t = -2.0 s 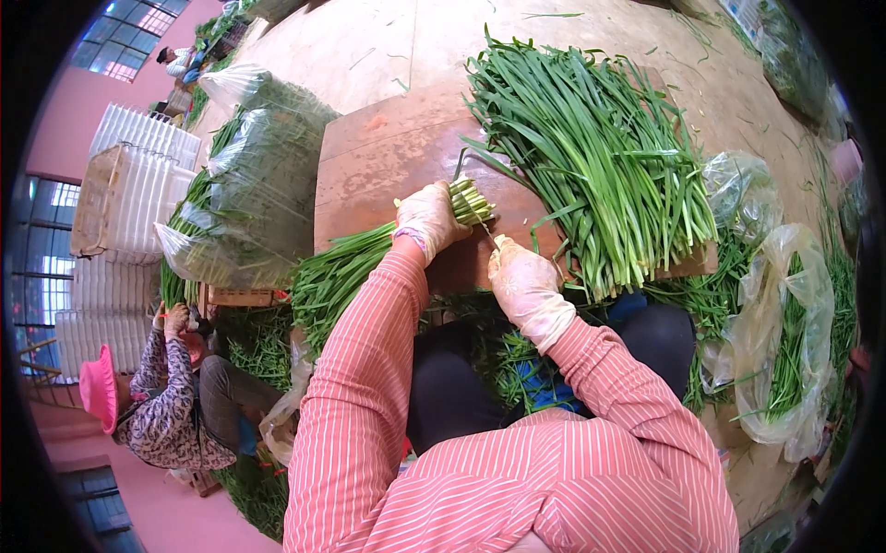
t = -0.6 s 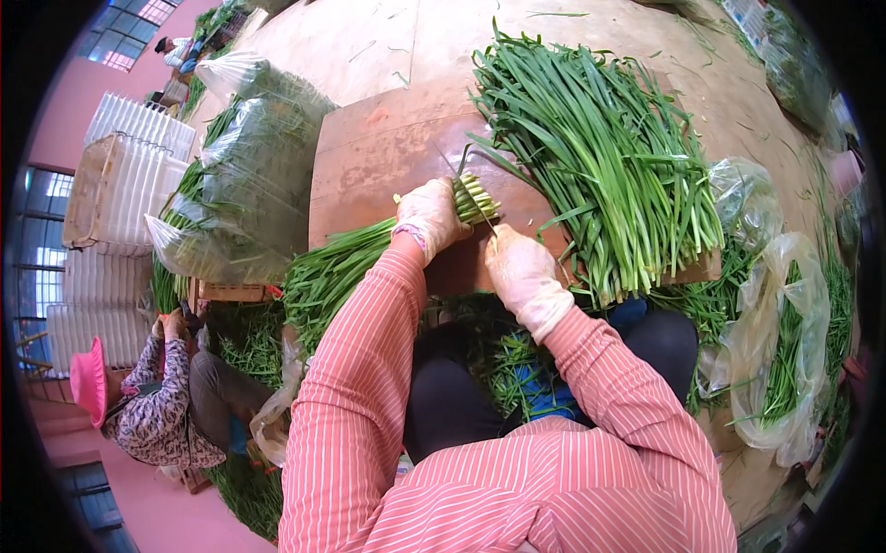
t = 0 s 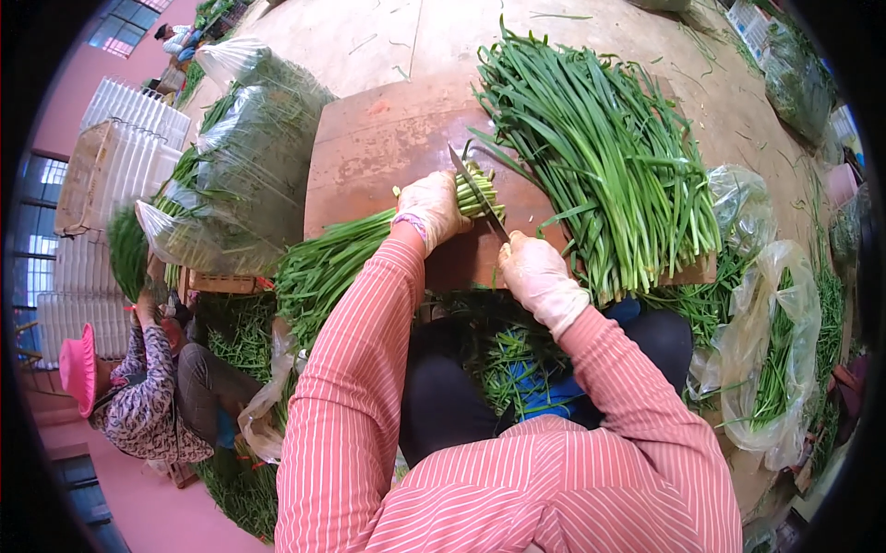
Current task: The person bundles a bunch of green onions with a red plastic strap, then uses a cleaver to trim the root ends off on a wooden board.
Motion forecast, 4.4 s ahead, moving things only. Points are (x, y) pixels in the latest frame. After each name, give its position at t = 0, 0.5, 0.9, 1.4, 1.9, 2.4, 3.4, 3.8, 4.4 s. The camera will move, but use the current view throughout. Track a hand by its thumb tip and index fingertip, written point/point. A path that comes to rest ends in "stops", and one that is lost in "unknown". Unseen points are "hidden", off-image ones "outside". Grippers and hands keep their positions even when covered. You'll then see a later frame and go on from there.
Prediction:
green onion bundle tied with red strap: (371, 238) (368, 240) (369, 239) (380, 244) (339, 390) (280, 381) (278, 364) (333, 315) (403, 258)
cleaver with black handle: (478, 194) (517, 178) (476, 190) (501, 199) stops
blue cloth: (543, 390) (543, 390) (543, 390) (543, 390) (543, 390) (543, 390) (543, 390) (543, 390) (585, 361)
left hand: (469, 224)/(449, 190) (466, 226)/(446, 186) (466, 227)/(449, 178) (453, 243)/(425, 181) (331, 385)/(416, 345) (276, 398)/(294, 327) (253, 400)/(254, 324) unknown
right hand: (498, 238)/(507, 243) (522, 227)/(522, 240) (501, 227)/(508, 232) (423, 249)/(463, 167) (354, 388)/(311, 332) (376, 452)/(340, 332) (375, 449)/(345, 315) (600, 347)/(611, 339) (647, 342)/(647, 338)

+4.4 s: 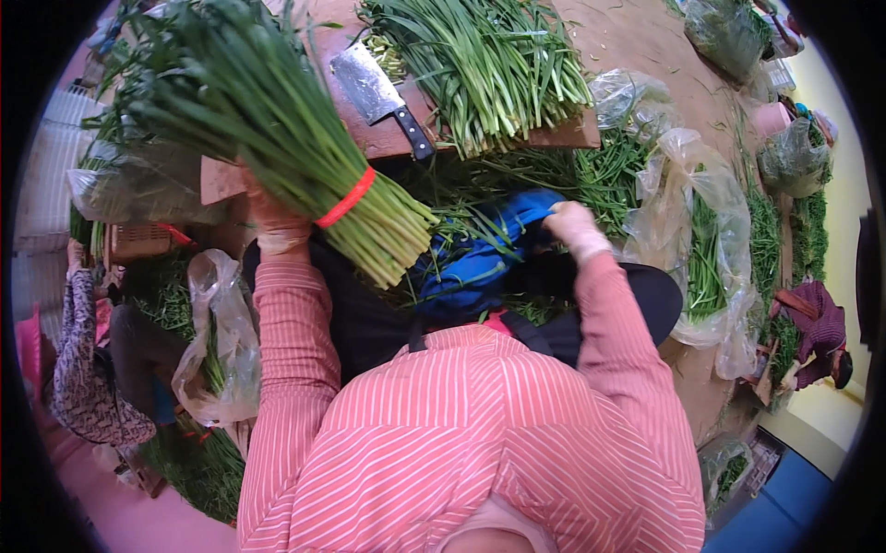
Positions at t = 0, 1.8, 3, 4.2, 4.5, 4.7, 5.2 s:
green onion bundle tied with red strap: (277, 131) (310, 125) (217, 162) (739, 59) (766, 329) (712, 389) (623, 415)
blue cloth: (485, 252) (484, 236) (482, 222) stops
left hand: (240, 155)/(277, 117) (311, 140)/(328, 113) (273, 161)/(279, 130) outside (766, 196)/(730, 160) (704, 155)/(674, 147) (560, 84)/(538, 96)
right hand: (545, 221)/(546, 219) (566, 208)/(553, 192) (554, 261)/(538, 162) (594, 120)/(688, 92) (748, 299)/(744, 264) (713, 399)/(704, 377) (618, 414)/(605, 417)

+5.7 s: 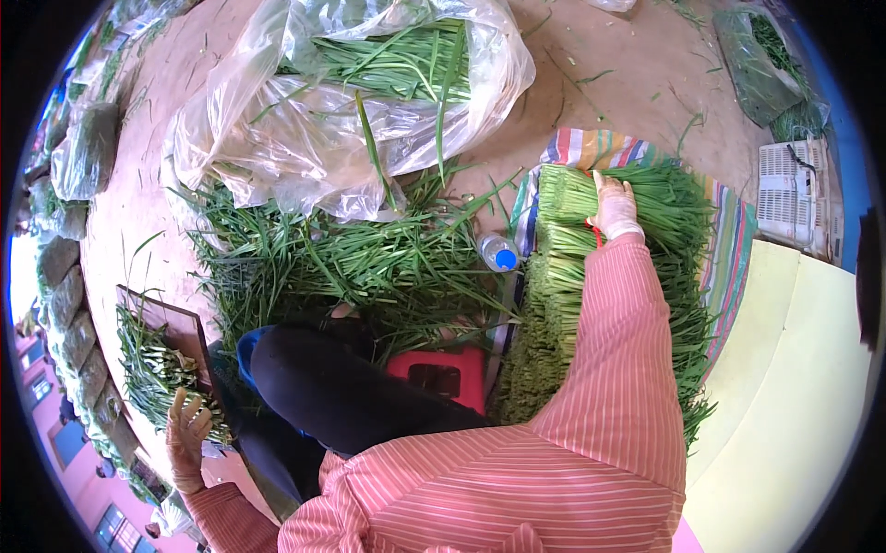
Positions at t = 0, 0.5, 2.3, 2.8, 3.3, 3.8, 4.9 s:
cut green onion root ends: hidden hidden (206, 388) (248, 411) hidden hidden hidden
left hand: (168, 419)/(181, 390) (180, 434)/(187, 408) (197, 398)/(176, 407) (240, 437)/(234, 439) (215, 455)/(218, 455) (244, 460)/(231, 448) (245, 468)/(245, 452)
right hand: (591, 223)/(598, 167) (584, 182)/(592, 186) (394, 249)/(363, 239) (294, 261)/(281, 241) (232, 440)/(232, 435) (257, 445)/(241, 449) (250, 460)/(265, 464)

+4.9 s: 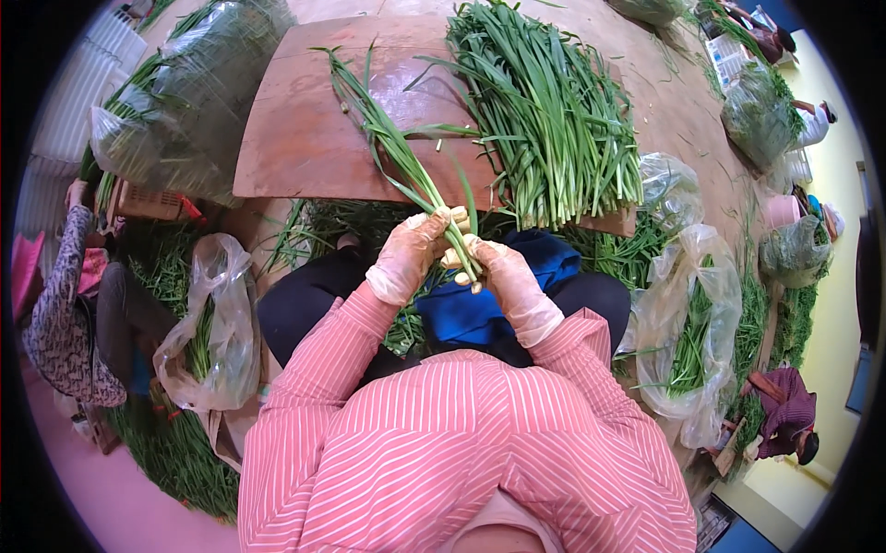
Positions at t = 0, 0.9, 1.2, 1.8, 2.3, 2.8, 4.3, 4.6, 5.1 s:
small bunch of a few green onion stalks: (401, 155) (286, 99) (326, 58) (305, 84) (323, 106) stops
loose bunch of green onions: hidden hidden hidden hidden hidden (529, 132) (496, 132) (471, 132) (337, 163)
left hand: (442, 212)/(461, 215) (335, 124)/(343, 130) (343, 96)/(326, 98) (324, 123)/(326, 123) (483, 165)/(461, 156) (544, 164)/(549, 172) (490, 168)/(502, 172) (476, 174)/(482, 184) (320, 298)/(360, 251)
right hand: (473, 238)/(453, 251) (432, 258)/(438, 246) (461, 245)/(464, 233) (564, 193)/(591, 177) (542, 194)/(578, 167) (548, 179)/(564, 159) (503, 197)/(504, 193) (499, 182)/(527, 122) (545, 127)/(540, 93)

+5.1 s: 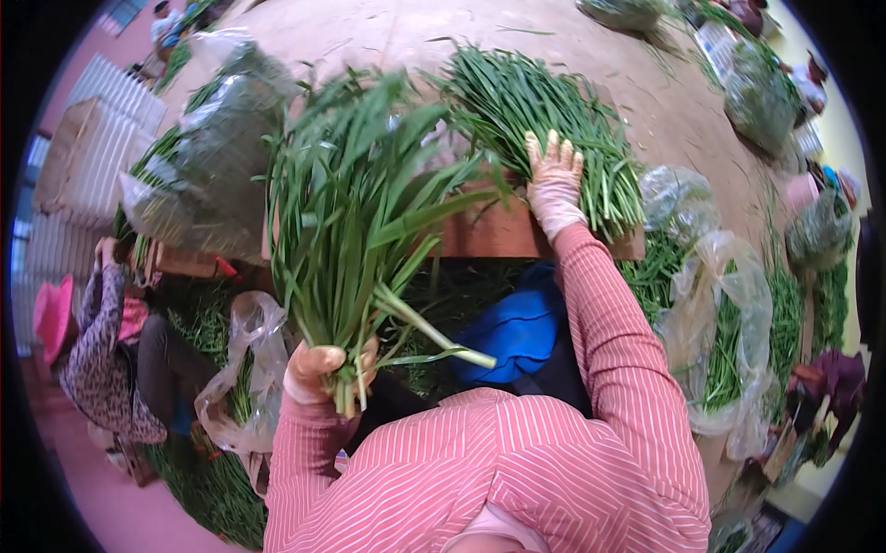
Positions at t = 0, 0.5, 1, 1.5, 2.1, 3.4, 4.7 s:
loose bunch of green onions: (343, 235) (476, 215) (467, 204) (449, 202) (453, 209) (570, 76) (659, 253)
left hand: (337, 351)/(373, 309) (457, 321)/(489, 296) (456, 299)/(483, 287) (447, 269)/(471, 264) (455, 287)/(487, 265) (599, 144)/(517, 35) (435, 272)/(439, 257)
right hand: (543, 166)/(532, 134) (545, 189)/(488, 184) (480, 155)/(465, 175) (633, 263)/(616, 278) (559, 207)/(569, 193) (465, 106)/(487, 63) (790, 201)/(784, 229)

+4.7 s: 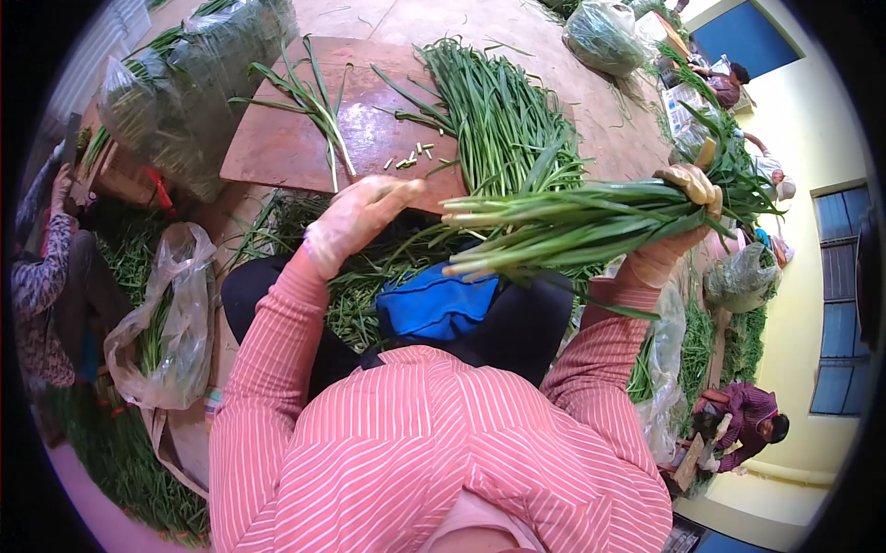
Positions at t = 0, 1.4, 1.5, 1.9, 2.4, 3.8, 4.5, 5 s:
loose bunch of green onions: (609, 221) (597, 209) (594, 211) (602, 230) (589, 224) (291, 213) (253, 202) (251, 209)
left hand: (415, 200)/(412, 196) (409, 238)/(408, 222) (425, 236)/(401, 178) (395, 236)/(399, 248) (436, 231)/(436, 231) (211, 159)/(235, 149) (181, 166)/(200, 143) (183, 170)/(201, 147)
right hand: (720, 195)/(713, 215) (712, 183)/(706, 190) (714, 187)/(709, 196) (726, 199)/(718, 221) (721, 207)/(714, 221) (410, 235)/(381, 239) (369, 231)/(381, 222) (368, 224)/(376, 189)

